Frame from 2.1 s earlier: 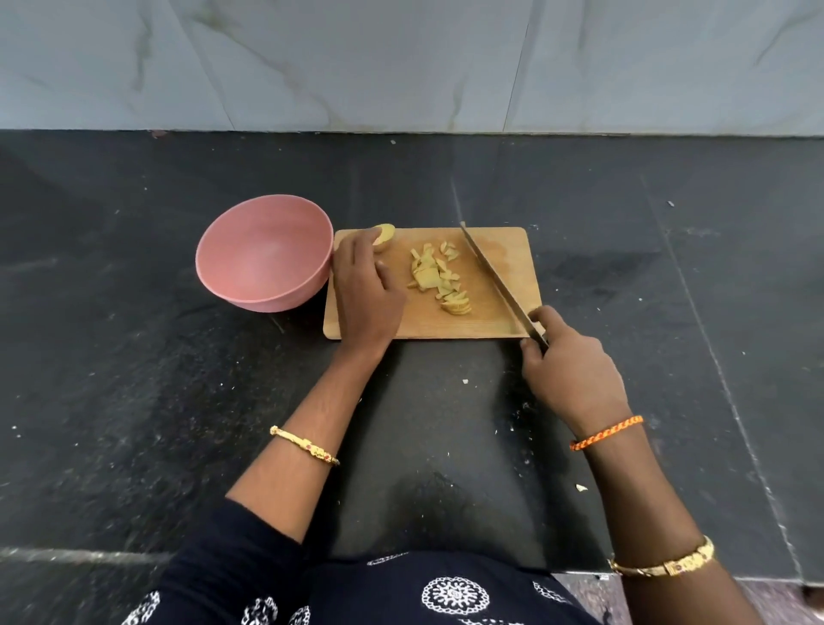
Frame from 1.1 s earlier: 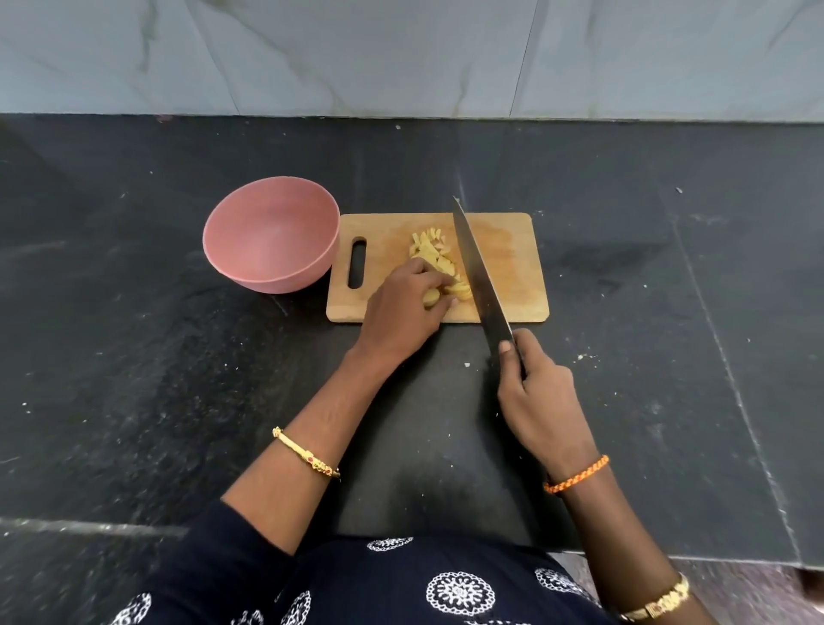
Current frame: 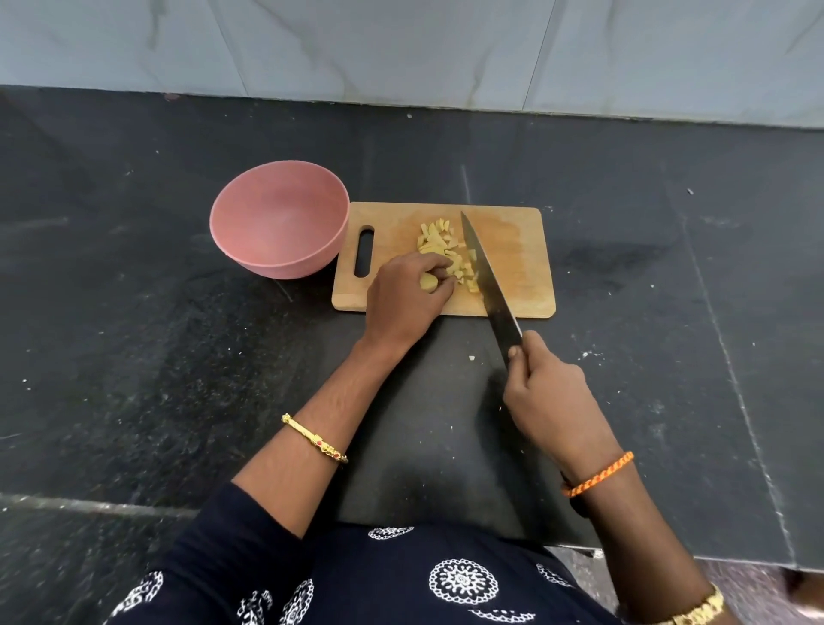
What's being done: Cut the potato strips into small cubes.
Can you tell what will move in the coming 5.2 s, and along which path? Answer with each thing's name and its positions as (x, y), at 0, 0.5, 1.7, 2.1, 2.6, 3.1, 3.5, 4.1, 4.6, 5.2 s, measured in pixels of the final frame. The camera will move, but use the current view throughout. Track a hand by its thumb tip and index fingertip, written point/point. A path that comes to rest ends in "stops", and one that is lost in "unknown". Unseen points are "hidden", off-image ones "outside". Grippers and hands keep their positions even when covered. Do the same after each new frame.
black-handled kitchen knife: (498, 309) (494, 286) (462, 293) (504, 282) (457, 295) (466, 314) (435, 293) (455, 294) (430, 269) (454, 292)
potato half: (427, 281) (400, 271) (404, 256) (389, 255) (363, 268) (351, 266) (377, 285) (382, 278) (361, 274) (408, 249)
pile of chopped potato pieces: (447, 253) (448, 253) (446, 251) (442, 254) (417, 258) (409, 259) (401, 252) (404, 250) (395, 245) (402, 244)
left hand: (455, 276)/(451, 260) (436, 265)/(402, 226) (428, 245)/(421, 233) (413, 243)/(410, 247) (370, 235)/(377, 257) (364, 233)/(373, 259) (417, 288)/(390, 286) (433, 297)/(391, 280) (407, 276)/(376, 269) (447, 237)/(434, 221)
right hand: (509, 346)/(512, 363) (506, 315)/(507, 329) (475, 325)/(474, 333) (519, 309)/(516, 325) (471, 316)/(468, 284) (467, 343)/(450, 341) (429, 314)/(413, 317) (453, 315)/(435, 314) (437, 306)/(440, 268) (464, 305)/(445, 294)

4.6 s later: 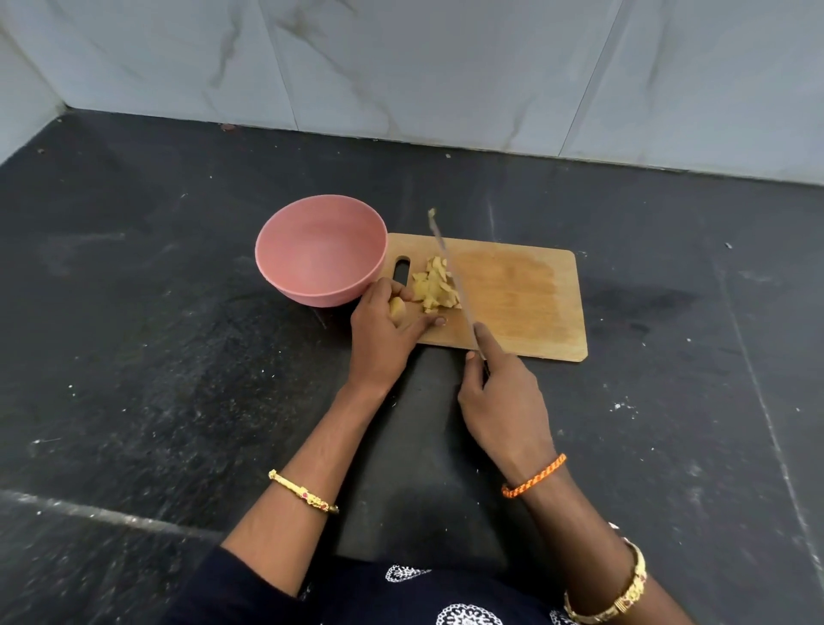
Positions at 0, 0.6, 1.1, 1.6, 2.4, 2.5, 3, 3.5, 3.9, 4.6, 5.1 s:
black-handled kitchen knife: (466, 309) (490, 334) (503, 341) (528, 323) (549, 332) (555, 337) (598, 300) (556, 291) (550, 283) (562, 340) (558, 281)
potato half: (397, 308) (445, 287) (440, 240) (424, 226) (433, 230) (436, 230) (478, 262) (518, 292) stops
pile of chopped potato pieces: (435, 285) (443, 286) (452, 288) stops
left hand: (442, 313)/(411, 303) (485, 279)/(472, 262) (471, 224)/(455, 212) (457, 216)/(450, 235) (436, 220)/(434, 214) (440, 224)/(439, 212) (524, 300)/(532, 277) (526, 304)/(515, 272) stops
right hand: (471, 347)/(475, 308) (499, 348)/(480, 335) (514, 363)/(493, 342) (539, 346)/(521, 324) (566, 373)/(560, 334) (565, 376)/(567, 335) (596, 335)/(588, 320) (562, 302)/(556, 328) (556, 284)/(551, 305) (574, 359)/(567, 382) (567, 284)/(556, 306)

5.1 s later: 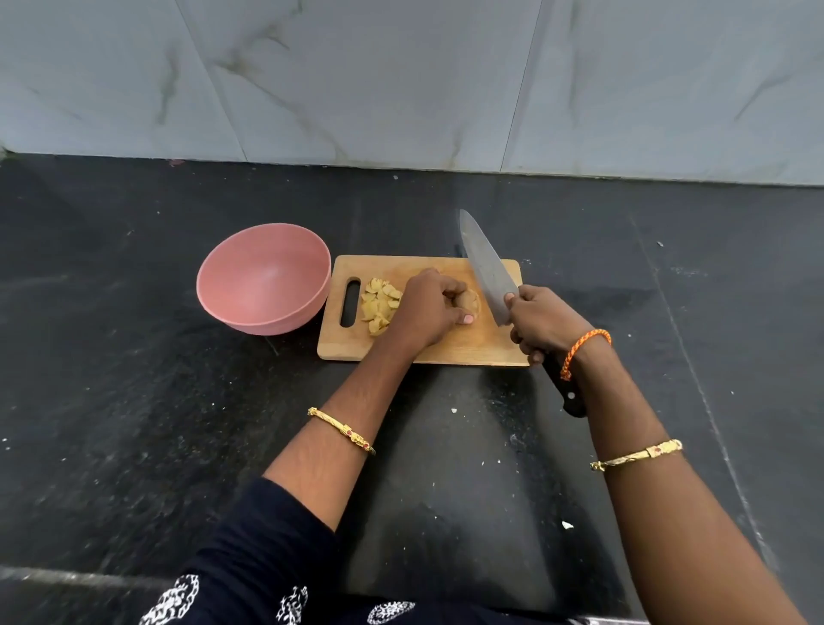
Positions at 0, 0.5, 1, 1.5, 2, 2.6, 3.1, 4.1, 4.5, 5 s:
black-handled kitchen knife: (498, 290) (489, 292) (505, 352) (492, 299) (483, 303) (509, 332) (490, 308) (498, 325) (490, 319) (482, 326)
right hand: (507, 291)/(500, 314) (496, 304)/(495, 314) (516, 370)/(512, 385) (502, 307)/(497, 326) (490, 331)/(491, 332) (518, 348)/(516, 369) (498, 323)/(496, 335) (509, 346)/(507, 364) (496, 341)/(496, 351) (490, 355)/(490, 357)

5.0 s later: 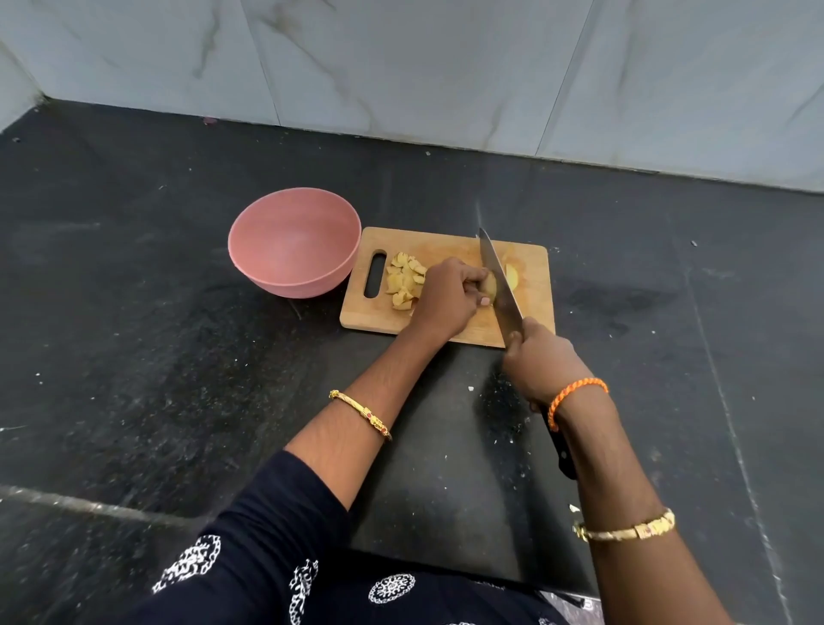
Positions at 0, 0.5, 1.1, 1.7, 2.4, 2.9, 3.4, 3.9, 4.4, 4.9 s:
black-handled kitchen knife: (506, 308) (516, 313) (505, 310) (517, 316) (501, 299) (531, 356) (502, 326) (506, 351) (503, 328) (502, 352)
potato half: (484, 285) (483, 289) (484, 287) (480, 290) (483, 285) (483, 288) (473, 292) stops
right hand: (512, 337)/(510, 340) (524, 337)/(521, 350) (510, 342)/(510, 344) (525, 338)/(525, 356) (503, 323)/(502, 328) (539, 384)/(536, 404) (511, 352)/(508, 372) (511, 373)/(507, 387) (509, 347)/(509, 365) (512, 383)/(511, 400)

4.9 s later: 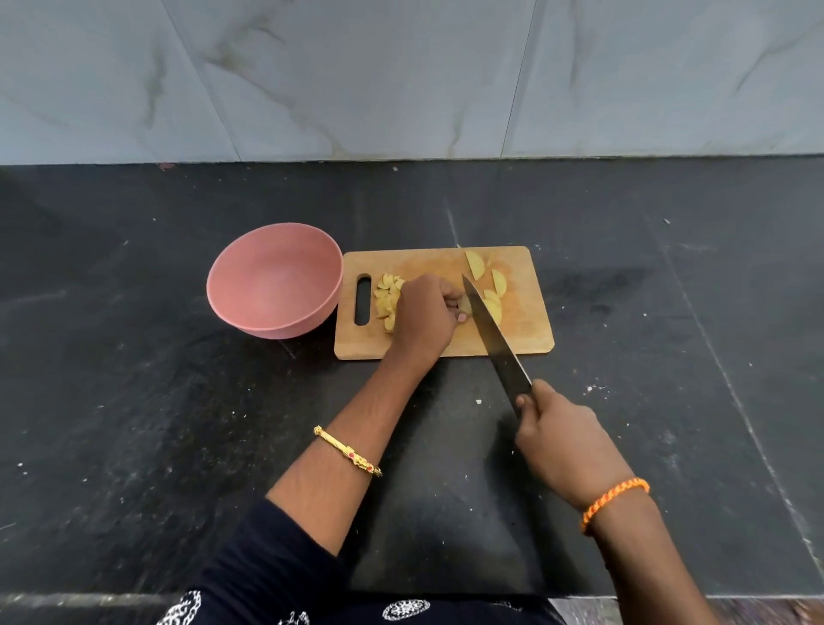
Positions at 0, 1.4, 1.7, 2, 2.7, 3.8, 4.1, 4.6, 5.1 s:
black-handled kitchen knife: (505, 361) (497, 341) (493, 353) (514, 371) (498, 348) (550, 331) (551, 320) (546, 312) (554, 316)
potato half: (462, 305) (461, 306) (461, 306) (462, 307) (462, 307) (488, 311) (486, 300) (478, 303) (502, 307)
left hand: (461, 311)/(456, 289) (464, 315)/(457, 293) (461, 309)/(457, 295) (465, 313)/(456, 294) (463, 311)/(458, 297) (488, 330)/(513, 312) (490, 312)/(511, 294) (490, 310)/(499, 291) (508, 306)/(499, 289)
right hand: (520, 391)/(521, 408) (508, 365)/(510, 377) (500, 384)/(499, 391) (529, 402)/(530, 426) (508, 383)/(508, 387) (558, 353)/(552, 375) (555, 339)/(551, 363) (546, 332)/(546, 356) (556, 333)/(553, 356)

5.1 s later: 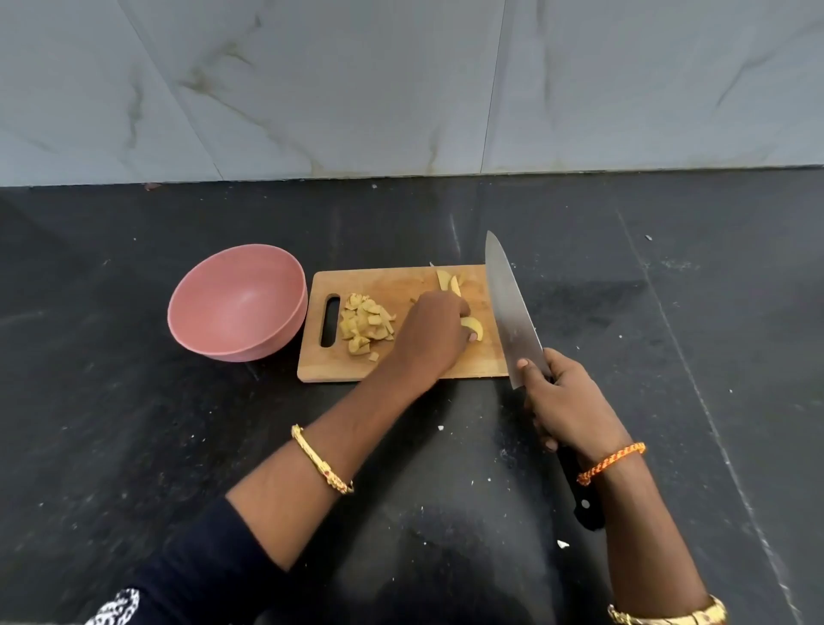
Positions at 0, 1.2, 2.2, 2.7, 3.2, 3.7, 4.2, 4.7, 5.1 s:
black-handled kitchen knife: (519, 339) (496, 358) (502, 372) (480, 352) (472, 345) (487, 360) (479, 346) (482, 346) (508, 354)
potato half: (470, 329) (461, 334) (462, 335) (455, 333) stops
left hand: (475, 327)/(468, 309) (464, 338)/(457, 314) (451, 340)/(456, 327) (462, 335)/(453, 315) (457, 336)/(457, 317) (447, 335)/(448, 309) (453, 337)/(454, 317) (451, 330)/(456, 314) (444, 332)/(448, 339)
right hand: (519, 358)/(517, 381) (504, 377)/(504, 406) (512, 405)/(512, 427) (491, 379)/(496, 396) (494, 400)/(495, 392) (501, 391)/(505, 409) (495, 375)/(501, 384) (497, 374)/(505, 384) (527, 375)/(530, 394)

